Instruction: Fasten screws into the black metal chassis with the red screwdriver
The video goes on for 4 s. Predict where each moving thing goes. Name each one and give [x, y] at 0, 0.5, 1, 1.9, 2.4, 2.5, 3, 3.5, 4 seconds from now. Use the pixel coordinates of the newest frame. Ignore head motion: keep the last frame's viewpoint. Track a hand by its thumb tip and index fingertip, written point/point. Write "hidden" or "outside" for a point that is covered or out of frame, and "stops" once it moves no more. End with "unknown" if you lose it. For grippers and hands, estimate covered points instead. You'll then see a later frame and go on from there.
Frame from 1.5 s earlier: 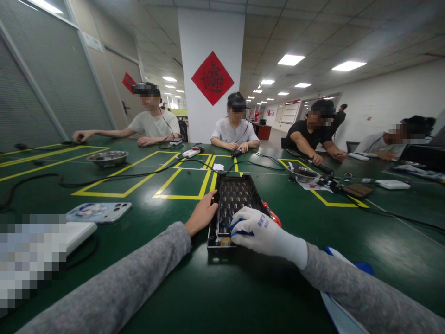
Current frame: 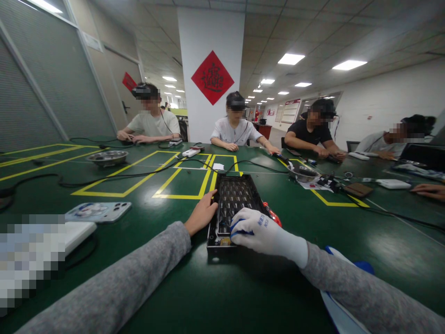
small circuit board with metal connector: [225, 240] [226, 241] [225, 242] [227, 242] [227, 242] [227, 242] [228, 233] [227, 228] [232, 211]
left hand: [215, 204]/[218, 190] [215, 204]/[218, 190] [215, 204]/[217, 190] [215, 204]/[218, 190] [214, 204]/[218, 190] [214, 204]/[218, 190] [215, 204]/[220, 190] [215, 204]/[221, 191] [223, 202]/[225, 212]
right hand: [234, 240]/[232, 238] [234, 240]/[232, 237] [234, 241]/[233, 239] [236, 233]/[234, 236] [236, 234]/[230, 221] [236, 235]/[232, 221] [234, 230]/[238, 225] [233, 235]/[234, 219] [241, 218]/[239, 210]

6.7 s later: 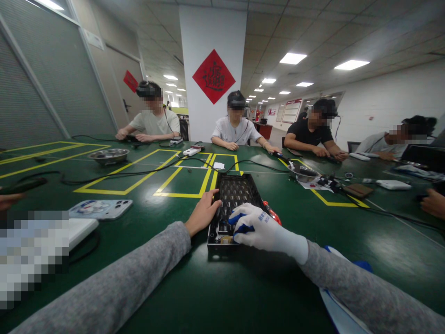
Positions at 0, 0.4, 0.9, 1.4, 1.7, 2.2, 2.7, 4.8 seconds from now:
red and black screwdriver: [272, 214] [272, 214] [272, 214] [272, 214] [272, 214] [272, 214] [272, 214] [267, 187]
right hand: [236, 240]/[237, 236] [236, 240]/[237, 236] [236, 239]/[236, 237] [236, 239]/[236, 236] [236, 239]/[237, 237] [236, 240]/[237, 236] [243, 222]/[238, 231] [255, 190]/[255, 187]

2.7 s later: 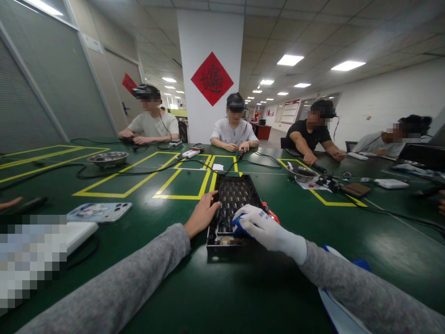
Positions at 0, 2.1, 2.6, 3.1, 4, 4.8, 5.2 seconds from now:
red and black screwdriver: [270, 214] [265, 188] [261, 189] [269, 187] [247, 198] [249, 199] [244, 192]
right hand: [241, 222]/[236, 232] [253, 191]/[254, 188] [252, 193]/[252, 189] [268, 181]/[264, 183] [246, 192]/[244, 194] [250, 189]/[247, 193] [247, 182]/[242, 186]

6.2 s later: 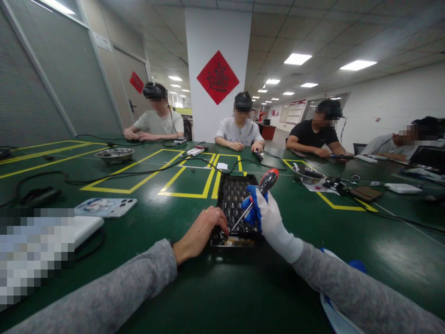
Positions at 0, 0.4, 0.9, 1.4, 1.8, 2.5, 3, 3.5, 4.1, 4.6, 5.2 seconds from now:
red and black screwdriver: [256, 198] [256, 198] [255, 194] [254, 189] [249, 188] stops
left hand: [218, 211]/[228, 235] [218, 210]/[228, 234] [231, 224]/[229, 230] [232, 225]/[233, 228] [231, 225]/[233, 227] [233, 228]/[233, 228] [232, 226]/[233, 230] [232, 227]/[235, 230] [231, 225]/[232, 229] [232, 226]/[231, 229] [232, 229]/[232, 231]
right hand: [258, 188]/[251, 190] [258, 189]/[252, 190] [255, 191]/[248, 185] [252, 191]/[244, 187] [250, 190]/[242, 190] [249, 192]/[244, 193] [247, 194]/[242, 194] [248, 193]/[238, 194] [247, 193]/[239, 190] stops

